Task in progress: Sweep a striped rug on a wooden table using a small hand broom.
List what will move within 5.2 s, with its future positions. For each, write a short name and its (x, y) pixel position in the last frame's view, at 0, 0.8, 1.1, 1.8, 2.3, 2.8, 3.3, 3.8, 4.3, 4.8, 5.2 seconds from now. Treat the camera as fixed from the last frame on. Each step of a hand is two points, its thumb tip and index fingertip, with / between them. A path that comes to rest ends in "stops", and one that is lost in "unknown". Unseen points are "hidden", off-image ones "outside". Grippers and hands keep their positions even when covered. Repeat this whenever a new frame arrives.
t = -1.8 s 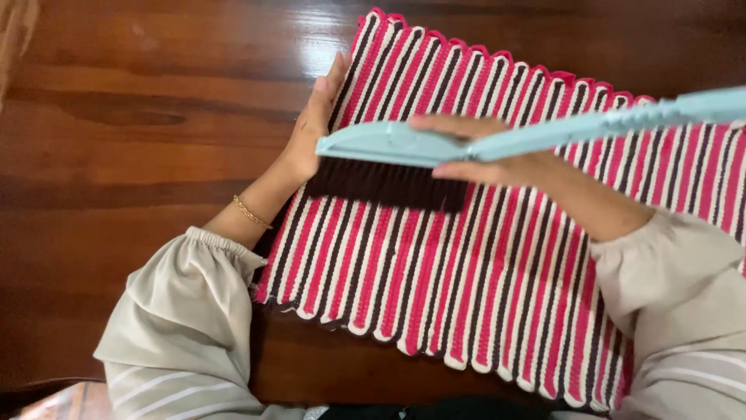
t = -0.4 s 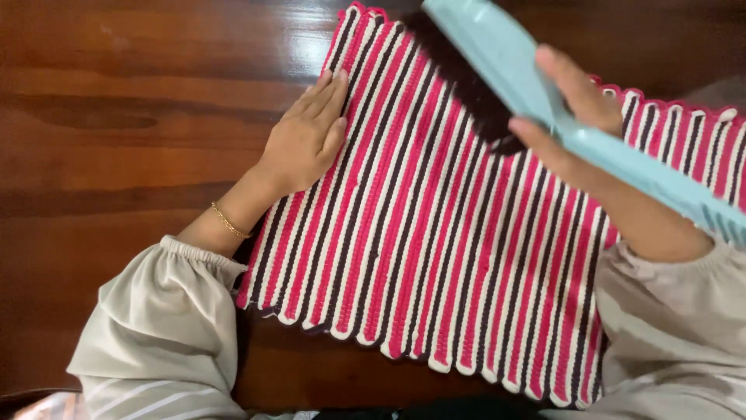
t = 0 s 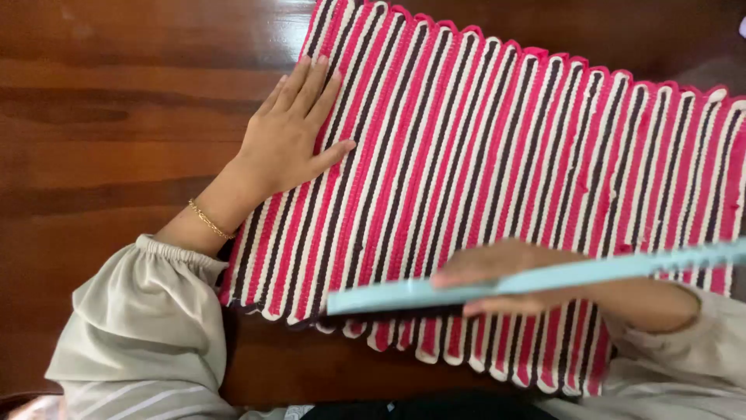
light blue hand broom: (478, 289) (506, 316) (603, 89) (505, 262) (588, 131) (518, 206) (557, 199) (616, 76) (515, 301) (634, 66) (522, 285)
left hand: (350, 142)/(333, 72) (341, 137)/(335, 66) (336, 135)/(331, 65) (332, 132)/(326, 67) stops
right hand: (469, 307)/(442, 269) (493, 342)/(458, 297) (577, 106)/(616, 44) (494, 284)/(467, 249) (554, 137)/(598, 72) (506, 229)/(488, 185) (537, 230)/(536, 163) (591, 97)/(617, 26) (510, 324)/(476, 271) (600, 92)/(631, 22) (508, 318)/(481, 267)

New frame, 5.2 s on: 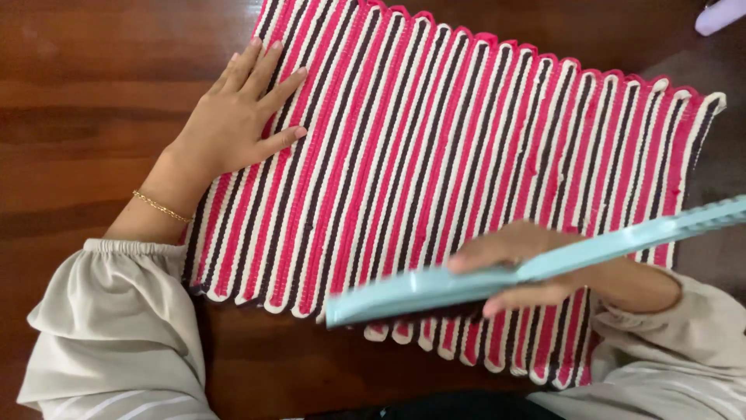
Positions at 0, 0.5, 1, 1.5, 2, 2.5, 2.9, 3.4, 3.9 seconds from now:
light blue hand broom: (495, 280) (594, 67) (473, 311) (595, 70) (490, 302) (595, 74) (433, 210) (485, 21) (509, 34)
left hand: (303, 130)/(301, 69) (303, 134)/(302, 73) (303, 135)/(302, 74) (312, 151)/(320, 100) (334, 180)/(351, 167) (352, 214)/(344, 212) (385, 372)/(440, 320) (389, 374)/(438, 335) (384, 372)/(434, 334)
right hand: (484, 313)/(454, 263) (556, 95)/(587, 36) (470, 344)/(428, 301) (560, 88)/(589, 24) (484, 334)/(446, 287) (569, 78)/(609, 27) (423, 242)/(406, 184) (463, 44)/outside (492, 44)/outside

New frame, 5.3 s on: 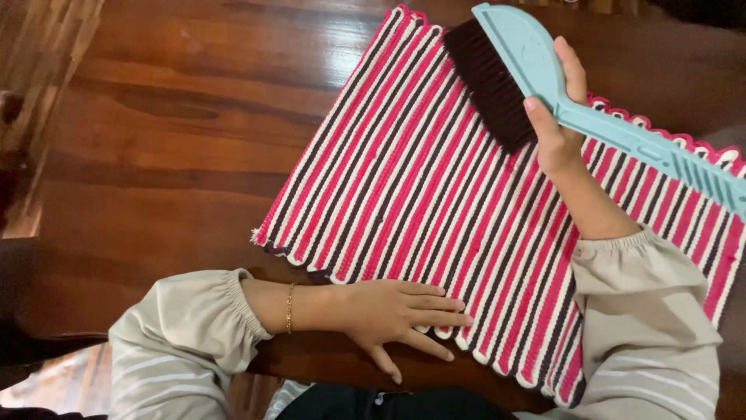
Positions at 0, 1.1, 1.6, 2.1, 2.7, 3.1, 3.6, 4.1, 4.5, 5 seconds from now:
light blue hand broom: (548, 96) (384, 220) (546, 33) (419, 201) (533, 81) (532, 86) stops
left hand: (400, 382)/(451, 355) (401, 387)/(453, 364) (400, 391)/(453, 367) (395, 395)/(450, 368) stops
right hand: (529, 100)/(556, 50) (372, 237)/(349, 208) (520, 29)/outside (409, 227)/(391, 199) (514, 94)/(544, 26) (514, 99)/(538, 34) (507, 100)/(530, 37) stops

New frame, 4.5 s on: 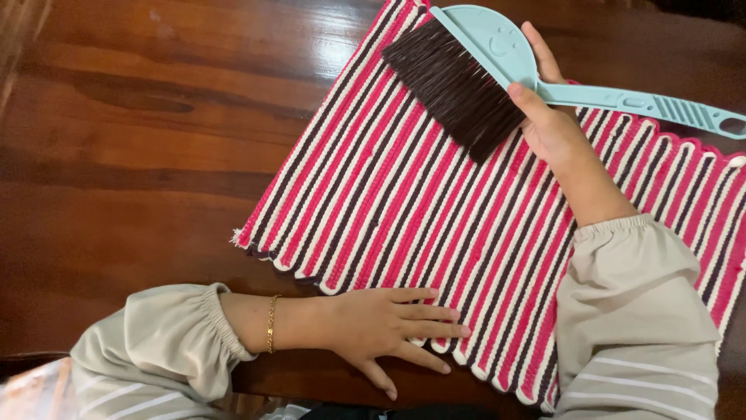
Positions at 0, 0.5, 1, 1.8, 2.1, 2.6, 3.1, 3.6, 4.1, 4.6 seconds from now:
light blue hand broom: (525, 78) (524, 78) (520, 78) (517, 78) (519, 80) (495, 164) (563, 112) (546, 107) (468, 193) (604, 80)
right hand: (509, 86)/(529, 26) (508, 86)/(528, 25) (506, 87)/(524, 29) (503, 90)/(517, 31) (510, 97)/(520, 34) (487, 194)/(497, 133) (544, 132)/(590, 58) (532, 115)/(568, 67) (469, 219)/(454, 178) (586, 97)/(621, 41)

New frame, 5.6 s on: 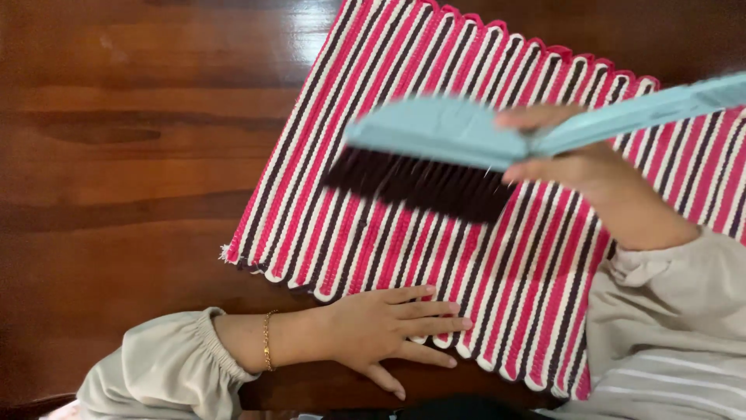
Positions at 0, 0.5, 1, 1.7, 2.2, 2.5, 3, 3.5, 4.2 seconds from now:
light blue hand broom: (507, 142) (451, 173) (454, 172) (455, 172) (452, 173) stops
left hand: (403, 396)/(456, 358) (401, 395)/(452, 356) (399, 398)/(450, 356) (411, 392)/(447, 355) (408, 379)/(436, 356) (410, 385)/(452, 350) (414, 386)/(464, 331) (407, 367)/(457, 317) (414, 344)/(444, 302)
right hand: (512, 173)/(507, 129) (451, 198)/(432, 154) (454, 192)/(435, 155) (457, 194)/(438, 155) (452, 197)/(435, 154) (449, 198)/(430, 156) stops

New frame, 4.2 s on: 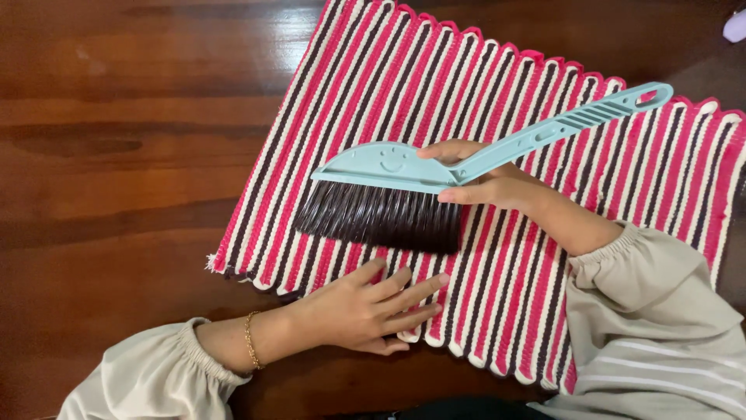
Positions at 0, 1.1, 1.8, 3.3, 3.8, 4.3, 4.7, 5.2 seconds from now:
light blue hand broom: (441, 173) (440, 173) (533, 27) (505, 193) (611, 89) (567, 94) (612, 103) (505, 232)
left hand: (410, 345)/(439, 302) (422, 331)/(419, 263) (412, 339)/(400, 248) (412, 329)/(397, 236) (410, 329)/(406, 243) (397, 334)/(429, 292) (397, 332)/(430, 299) (403, 342)/(437, 323)
right hand: (442, 198)/(421, 157) (440, 198)/(420, 158) (527, 51)/(529, 8) (511, 212)/(492, 177) (602, 104)/(627, 55) (561, 111)/(563, 71) (590, 113)/(622, 81) (498, 254)/(490, 183)

